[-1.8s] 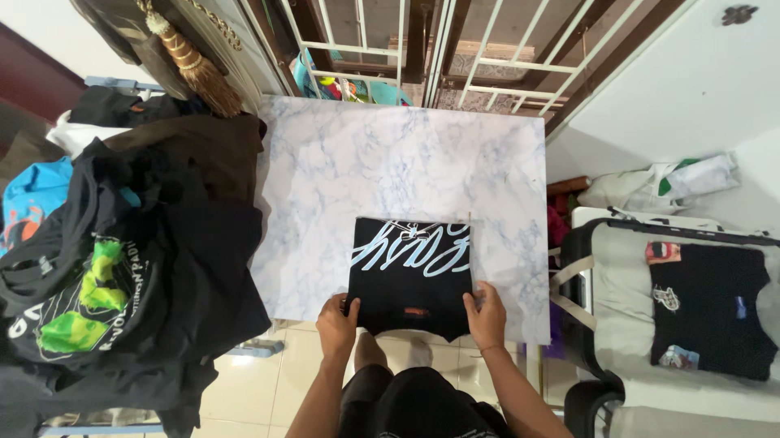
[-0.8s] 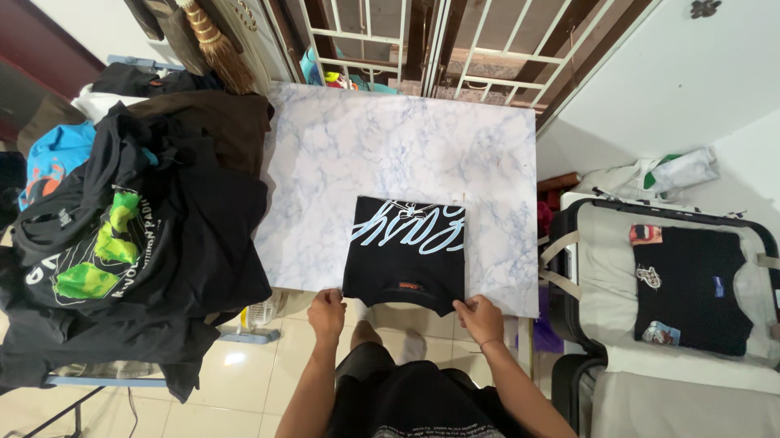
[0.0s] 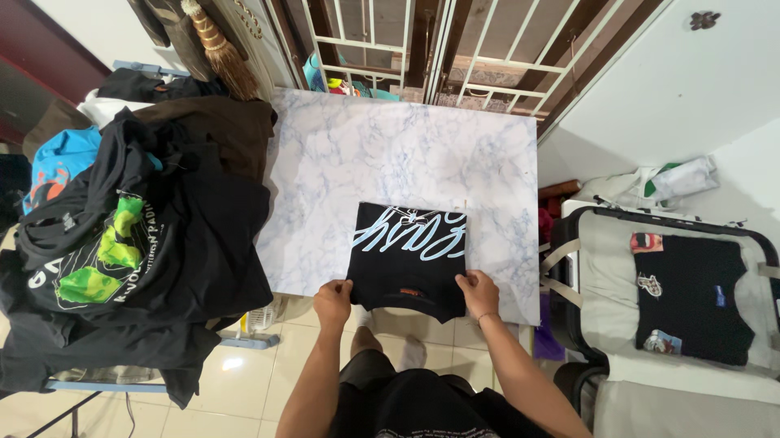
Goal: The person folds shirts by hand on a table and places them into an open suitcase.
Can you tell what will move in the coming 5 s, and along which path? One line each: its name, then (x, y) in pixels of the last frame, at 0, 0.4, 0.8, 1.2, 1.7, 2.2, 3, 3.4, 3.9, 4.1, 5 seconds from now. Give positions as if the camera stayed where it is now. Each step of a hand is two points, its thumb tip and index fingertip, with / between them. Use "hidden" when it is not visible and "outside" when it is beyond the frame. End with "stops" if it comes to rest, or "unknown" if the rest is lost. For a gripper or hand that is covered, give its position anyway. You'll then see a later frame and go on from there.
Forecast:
black T-shirt with light blue Easy lettering: (408, 259) (407, 261) (411, 260) (412, 264) (411, 262) (408, 254) (415, 248) (416, 253) (418, 249) (417, 243) (416, 243)
left hand: (349, 281)/(346, 284) (351, 272)/(346, 267) (355, 261)/(352, 265) (376, 268)/(372, 246) (387, 272)/(363, 246) (425, 276)/(415, 255) (396, 249)/(392, 231) (367, 231)/(360, 232) (363, 216)/(359, 224) (361, 210)/(357, 217) (389, 236)/(367, 212)
right hand: (458, 276)/(466, 274) (458, 270)/(465, 271) (462, 269)/(463, 274) (445, 276)/(457, 255) (432, 278)/(450, 253) (421, 245)/(416, 224) (438, 267)/(438, 258) (463, 230)/(471, 228) (470, 210)/(473, 216) (470, 205)/(475, 210) (440, 237)/(462, 213)

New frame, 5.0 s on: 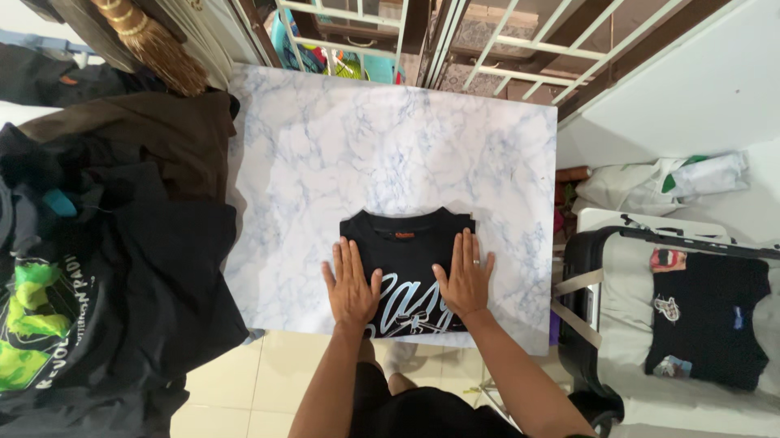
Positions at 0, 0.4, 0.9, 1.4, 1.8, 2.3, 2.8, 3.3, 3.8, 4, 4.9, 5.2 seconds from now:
left hand: (377, 269)/(350, 241) (380, 284)/(350, 260) (386, 301)/(358, 273) (365, 305)/(340, 279) (372, 346)/(355, 316) (345, 341)/(344, 339) (329, 329)/(328, 332) (340, 329)/(336, 334) (337, 322)/(337, 323) (338, 322)/(335, 320) (344, 312)/(339, 314) (343, 309)/(338, 317)
right hand: (435, 266)/(461, 236) (428, 280)/(454, 245) (425, 292)/(447, 258) (434, 335)/(447, 299) (436, 339)/(452, 303) (466, 325)/(476, 314) (457, 328)/(462, 322) (453, 327)/(457, 327) (457, 336)/(458, 329) (459, 334)/(461, 326) (459, 324)/(460, 320) (459, 318)/(461, 313)

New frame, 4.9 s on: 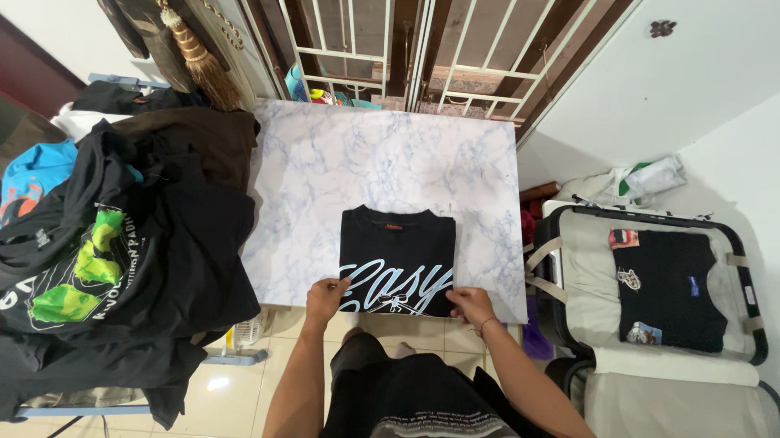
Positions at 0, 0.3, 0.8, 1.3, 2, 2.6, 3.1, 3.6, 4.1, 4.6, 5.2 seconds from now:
black T-shirt with light blue Easy lettering: (397, 262) (396, 259) (396, 260) (400, 257) (399, 256) (401, 257) (398, 253) (395, 254) (398, 252) (401, 244) (438, 246)
left hand: (346, 281)/(342, 286) (345, 278)/(341, 288) (346, 259)/(341, 265) (349, 237)/(343, 241) (355, 213)/(346, 216) (351, 202)/(346, 207) (369, 236)/(350, 213) (349, 233)/(332, 214) (353, 226)/(350, 222) (345, 209)/(355, 211) (375, 202)/(381, 211)
right hand: (449, 294)/(450, 295) (449, 289)/(451, 289) (449, 273)/(450, 276) (453, 247)/(455, 245) (448, 220)/(447, 222) (450, 218)/(458, 223) (413, 245)/(433, 221) (442, 240)/(458, 227) (443, 233)/(447, 232) (465, 222)/(455, 226) (514, 231)/(508, 233)

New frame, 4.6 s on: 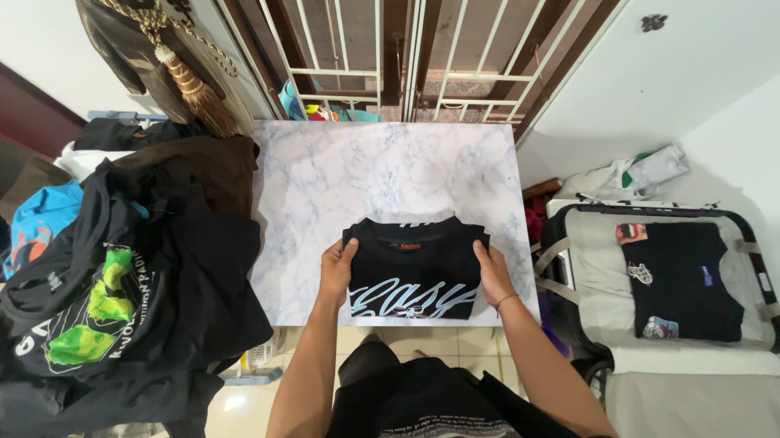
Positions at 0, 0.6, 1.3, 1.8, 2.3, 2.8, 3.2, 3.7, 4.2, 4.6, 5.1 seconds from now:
black T-shirt with light blue Easy lettering: (414, 270) (455, 275) (572, 307) (644, 357) (712, 355) (768, 337) outside outside (775, 299) outside (766, 287)
left hand: (355, 240)/(365, 241) (386, 235)/(393, 242) (518, 238)/(522, 244) (617, 269)/(609, 276) (707, 263)/(695, 265) (779, 251)/(761, 250) outside outside/(779, 230) outside/(779, 225) outside (772, 265)/outside
right hand: (477, 243)/(467, 246) (530, 252)/(523, 253) (662, 331)/(642, 322) (732, 421)/(704, 406) outside/(778, 423) outside outside outside outside outside (749, 294)/outside

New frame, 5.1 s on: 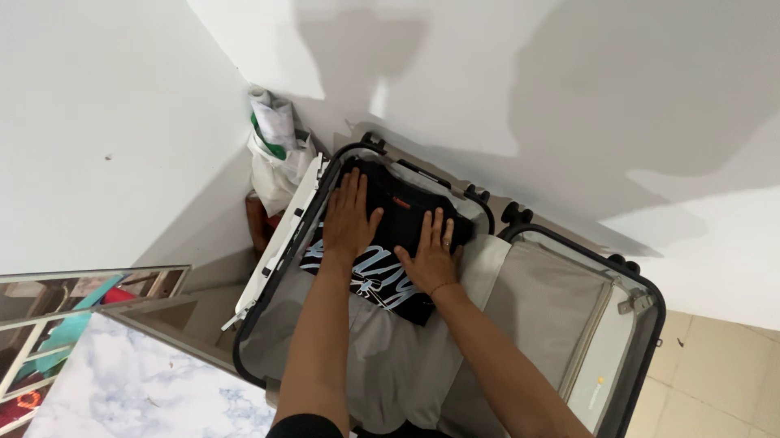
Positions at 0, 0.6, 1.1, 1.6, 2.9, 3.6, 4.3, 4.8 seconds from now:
black T-shirt with light blue Easy lettering: (390, 243) (400, 242) (403, 235) (404, 233) (389, 262) stops
left hand: (379, 211)/(360, 175) (362, 256)/(348, 226) (345, 266)/(340, 251) (344, 277)/(341, 252) outside outside outside outside
right hand: (396, 248)/(429, 212) (389, 284)/(394, 278) (416, 305)/(409, 285) (419, 302)/(411, 280) outside outside outside outside

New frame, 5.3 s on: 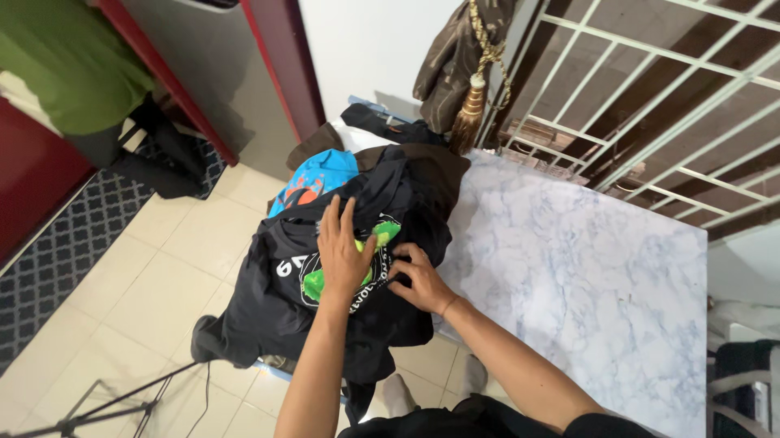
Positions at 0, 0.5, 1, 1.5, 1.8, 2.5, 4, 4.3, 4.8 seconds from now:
black Green Day T-shirt with green print: (353, 258) (388, 261) (476, 295) (534, 309) (574, 337) (643, 370) (637, 358) (613, 340) (655, 203)
left hand: (367, 235)/(348, 206) (456, 238)/(451, 218) (497, 271)/(496, 251) (552, 242)/(558, 235) (557, 273)/(569, 264) (629, 316)/(623, 304) (593, 282)/(580, 275) (573, 303)/(562, 260) (610, 153)/(615, 130)
right hand: (393, 285)/(393, 273) (416, 263)/(450, 218) (518, 274)/(526, 250) (597, 317)/(589, 302) (658, 376)/(662, 364) (746, 405)/(738, 380) (760, 384)/(749, 367) (753, 363)/(742, 336) outside

